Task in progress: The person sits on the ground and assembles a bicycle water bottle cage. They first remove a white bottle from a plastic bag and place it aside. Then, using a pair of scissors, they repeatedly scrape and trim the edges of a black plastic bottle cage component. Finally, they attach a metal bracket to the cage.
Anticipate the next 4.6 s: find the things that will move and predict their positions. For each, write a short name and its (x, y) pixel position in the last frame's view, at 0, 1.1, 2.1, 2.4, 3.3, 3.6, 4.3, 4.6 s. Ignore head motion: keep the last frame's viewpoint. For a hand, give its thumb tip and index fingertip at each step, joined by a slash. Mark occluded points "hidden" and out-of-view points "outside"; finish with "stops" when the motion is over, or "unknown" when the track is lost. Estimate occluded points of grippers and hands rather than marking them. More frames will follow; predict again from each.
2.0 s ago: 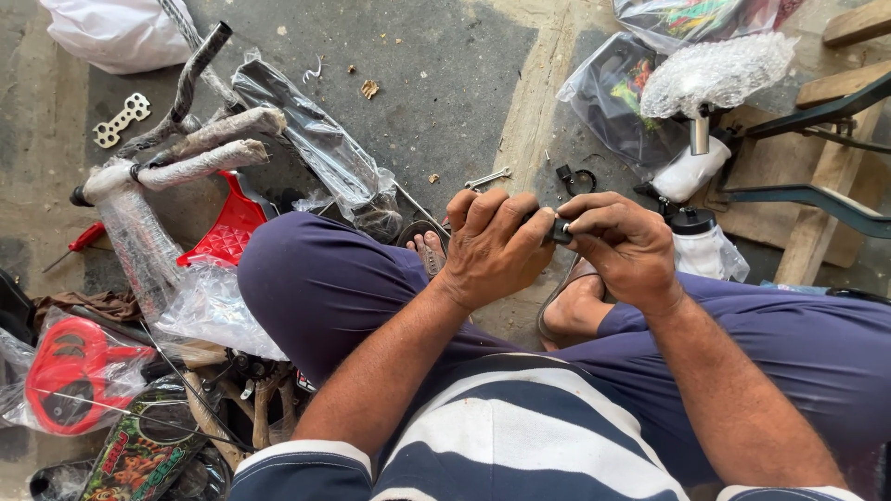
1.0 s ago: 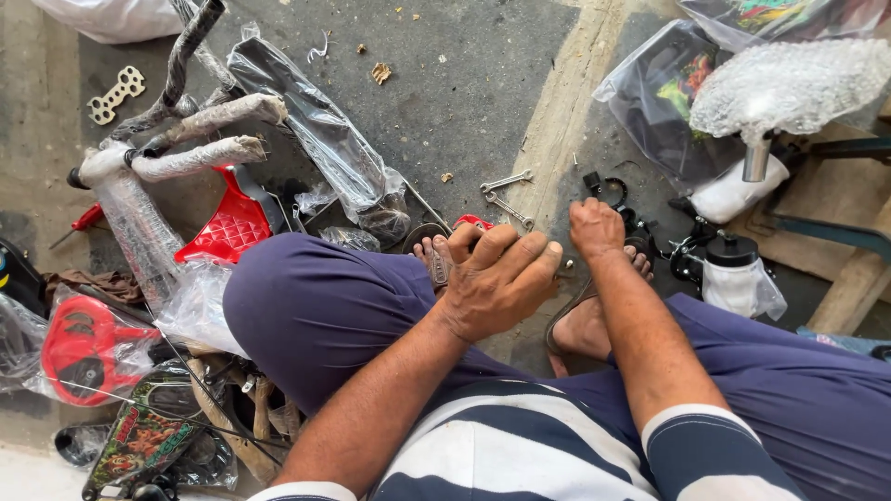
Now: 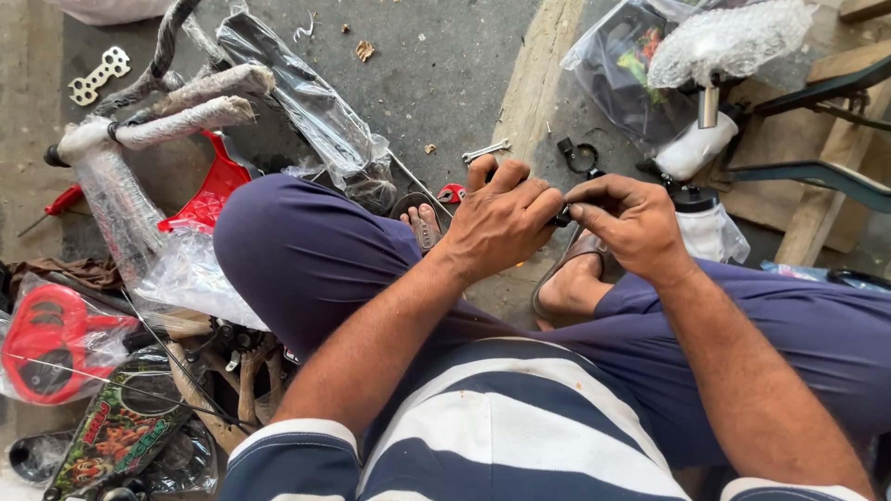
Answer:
black plastic clamp bracket: (560, 216) (562, 225) (560, 220) (562, 218) (512, 181) hidden hidden hidden
black plastic bottle cage ring: (582, 157) (582, 157) (582, 157) (582, 157) (582, 157) (582, 157) (587, 155) (589, 121)
left hand: (552, 217)/(549, 205) (557, 220)/(554, 211) (558, 226)/(553, 207) (558, 225)/(554, 206) (521, 189)/(517, 165) (525, 196)/(516, 167) (521, 202)/(510, 170) (512, 195)/(508, 178)
right hand: (576, 211)/(571, 199) (572, 215)/(589, 196) (576, 215)/(577, 191) (582, 213)/(580, 188) (664, 183)/(656, 173) (589, 170)/(590, 165) (592, 175)/(602, 167) (587, 138)/(582, 137)

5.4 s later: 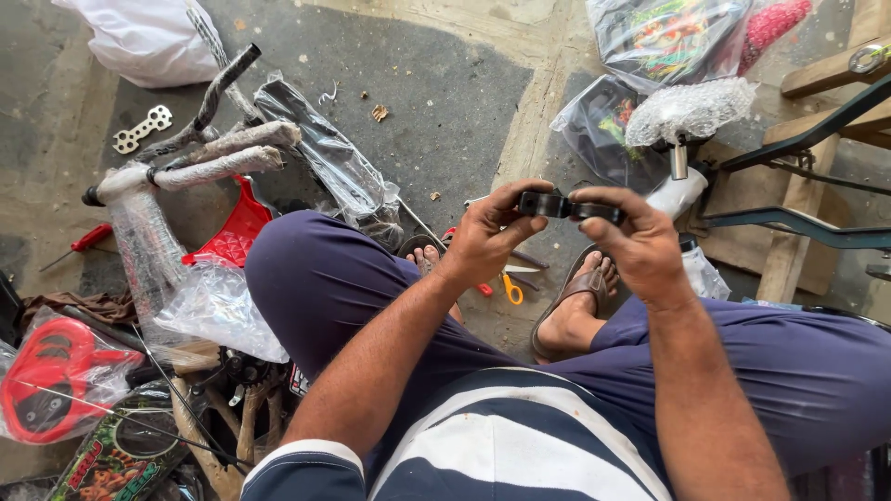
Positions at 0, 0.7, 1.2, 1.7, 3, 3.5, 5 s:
black plastic clamp bracket: (540, 203) (514, 190) (506, 173) (506, 179) (492, 189) (496, 188) (548, 262)
black plastic bottle cage ring: (596, 212) (546, 234) (523, 200) (508, 188) (508, 247) (507, 249) (500, 277)
orange-handled scissors: (508, 278) (508, 278) (502, 274) hidden (535, 219) (533, 229) (641, 252)
left hand: (544, 224)/(548, 186) (514, 194)/(515, 162) (512, 178)/(508, 151) (522, 185)/(507, 161) (525, 196)/(510, 169) (530, 203)/(525, 174) (544, 275)/(565, 253)
right hand: (588, 224)/(583, 194) (562, 251)/(547, 227) (498, 287)/(511, 272) (508, 285)/(506, 275) (528, 258)/(520, 236) (563, 264)/(522, 244) (696, 256)/(663, 222)

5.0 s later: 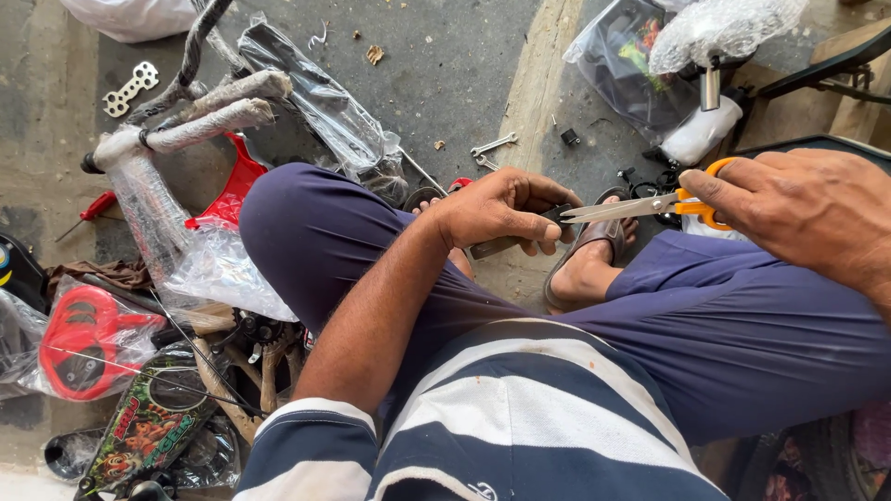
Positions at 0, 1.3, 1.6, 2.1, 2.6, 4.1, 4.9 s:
black plastic clamp bracket: (560, 221) (554, 226) (553, 235) (550, 243) (549, 244) (529, 183) (506, 168)
black plastic bottle cage ring: (494, 246) (489, 246) (486, 250) (484, 256) (482, 256) (497, 239) (501, 225)
orange-handled scissors: (664, 205) (659, 225) (659, 223) (649, 239) (644, 250) (579, 262) (572, 257)
left hand: (555, 236)/(579, 209) (549, 237)/(571, 212) (548, 246)/(572, 226) (547, 259)/(568, 242) (547, 260)/(566, 242) (559, 203)/(559, 184) (529, 154)/(539, 168)
right hand: (730, 204)/(693, 167) (706, 247)/(694, 198) (713, 235)/(691, 194) (706, 240)/(689, 214) (698, 254)/(674, 227) (597, 302)/(554, 285) (604, 301)/(584, 285)

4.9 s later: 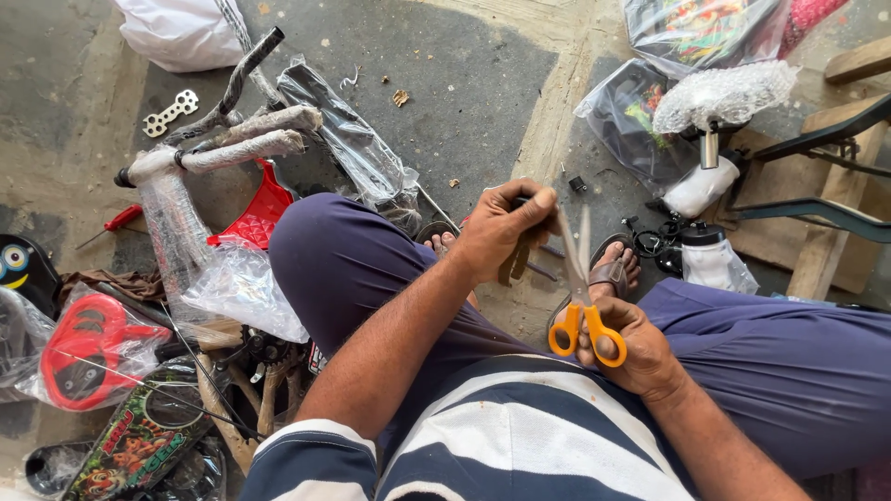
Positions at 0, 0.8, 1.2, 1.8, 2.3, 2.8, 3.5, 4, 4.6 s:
black plastic clamp bracket: (523, 206) (536, 221) (524, 217) (520, 213) (518, 219) (518, 223) (491, 250) (478, 258) (476, 253)
black plastic bottle cage ring: (515, 259) (512, 275) (511, 275) (512, 265) (500, 272) (497, 275) hidden hidden hidden
orange-handled scissors: (581, 294) (574, 282) (581, 260) (618, 248) (593, 255) (585, 255) (554, 280) (536, 286) (548, 269)
left hand: (546, 195)/(554, 208) (567, 230)/(564, 227) (558, 217)/(550, 213) (541, 227)/(530, 200) (544, 235)/(528, 207) (542, 237)/(530, 215) (509, 255)/(494, 246) (488, 260)/(477, 255) (495, 263)/(484, 244)
right hand: (610, 338)/(591, 322) (597, 328)/(580, 314) (577, 289)/(560, 260) (630, 273)/(629, 248) (609, 272)/(607, 249) (598, 273)/(599, 248) (585, 294)/(566, 259) (563, 297)/(554, 268) (555, 296)/(565, 283)

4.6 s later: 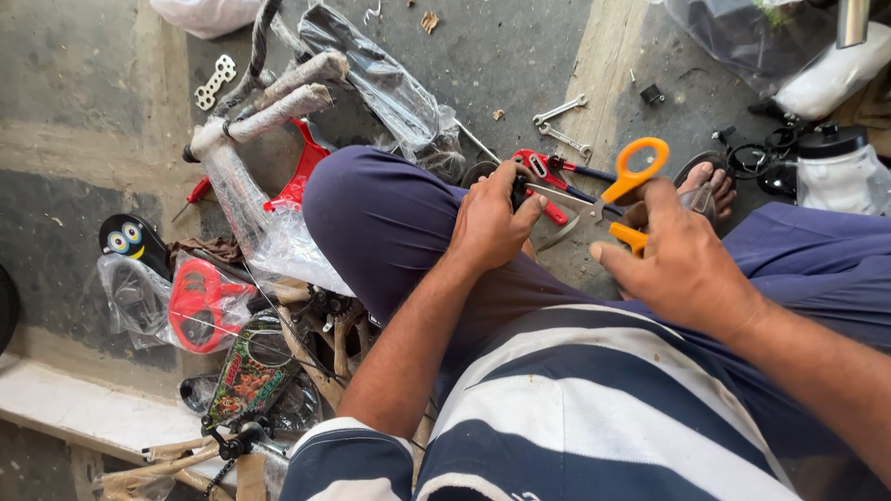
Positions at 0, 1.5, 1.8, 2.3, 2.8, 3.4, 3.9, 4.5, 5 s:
black plastic clamp bracket: (519, 191) hidden hidden hidden hidden (542, 209) stops
orange-handled scissors: (601, 206) (589, 220) (590, 230) (587, 228) (593, 214) (605, 220) (611, 219) (607, 225) (617, 216)
left hand: (542, 201)/(529, 179) (542, 182)/(531, 220) (547, 189)/(530, 219) (535, 191)/(530, 199) (529, 173)/(542, 186) (543, 174)/(544, 200) (545, 177)/(547, 189) (542, 175)/(540, 199) (544, 174)/(553, 198)
right hand: (610, 240)/(626, 221) (625, 219)/(590, 187) (625, 241)/(589, 205) (600, 240)/(602, 220) (603, 229)/(610, 202) (644, 249)/(630, 220) (624, 256)/(628, 232) (635, 247)/(636, 212) (635, 237)/(634, 232)

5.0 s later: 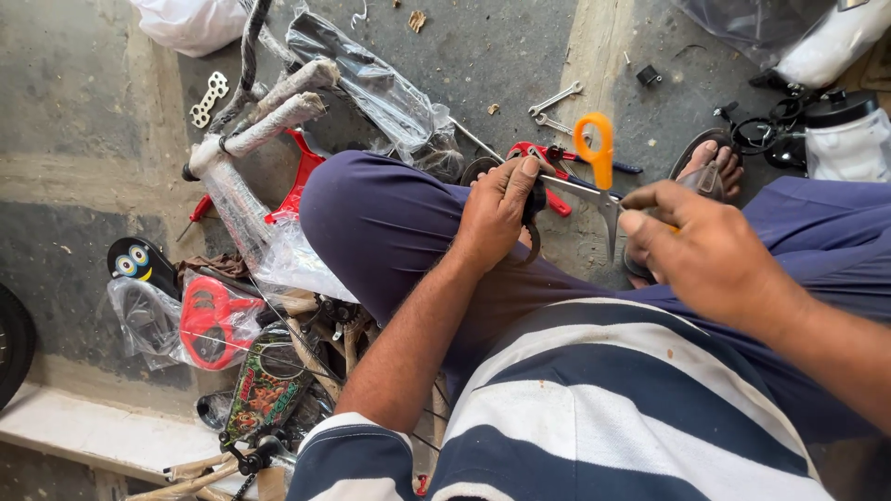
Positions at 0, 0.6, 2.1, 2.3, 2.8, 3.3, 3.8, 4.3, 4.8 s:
black plastic clamp bracket: (536, 196) (533, 192) (531, 185) (529, 183) (503, 171) (511, 175) (523, 175) (538, 180) (537, 180)
black plastic bottle cage ring: (528, 244) (528, 238) (524, 233) (526, 227) (508, 226) (511, 232) (517, 233) (526, 240) (528, 238)
orange-handled scissors: (608, 199) (603, 200) (601, 202) (608, 196) (641, 200) (629, 205) (620, 195) (600, 209) (608, 211)
left hand: (532, 161)/(544, 184) (527, 156)/(542, 167) (522, 150)/(542, 157) (524, 149)/(542, 152) (469, 130)/(533, 143) (467, 140)/(539, 133) (489, 143)/(549, 139) (516, 151)/(570, 157) (503, 155)/(561, 138)
right hand: (627, 220)/(627, 215) (626, 252)/(635, 217) (638, 228)/(655, 196) (654, 213)/(632, 242) (693, 229)/(655, 229) (665, 252)/(654, 210) (666, 227)/(655, 191) (633, 246)/(625, 196) (631, 240)/(640, 194)

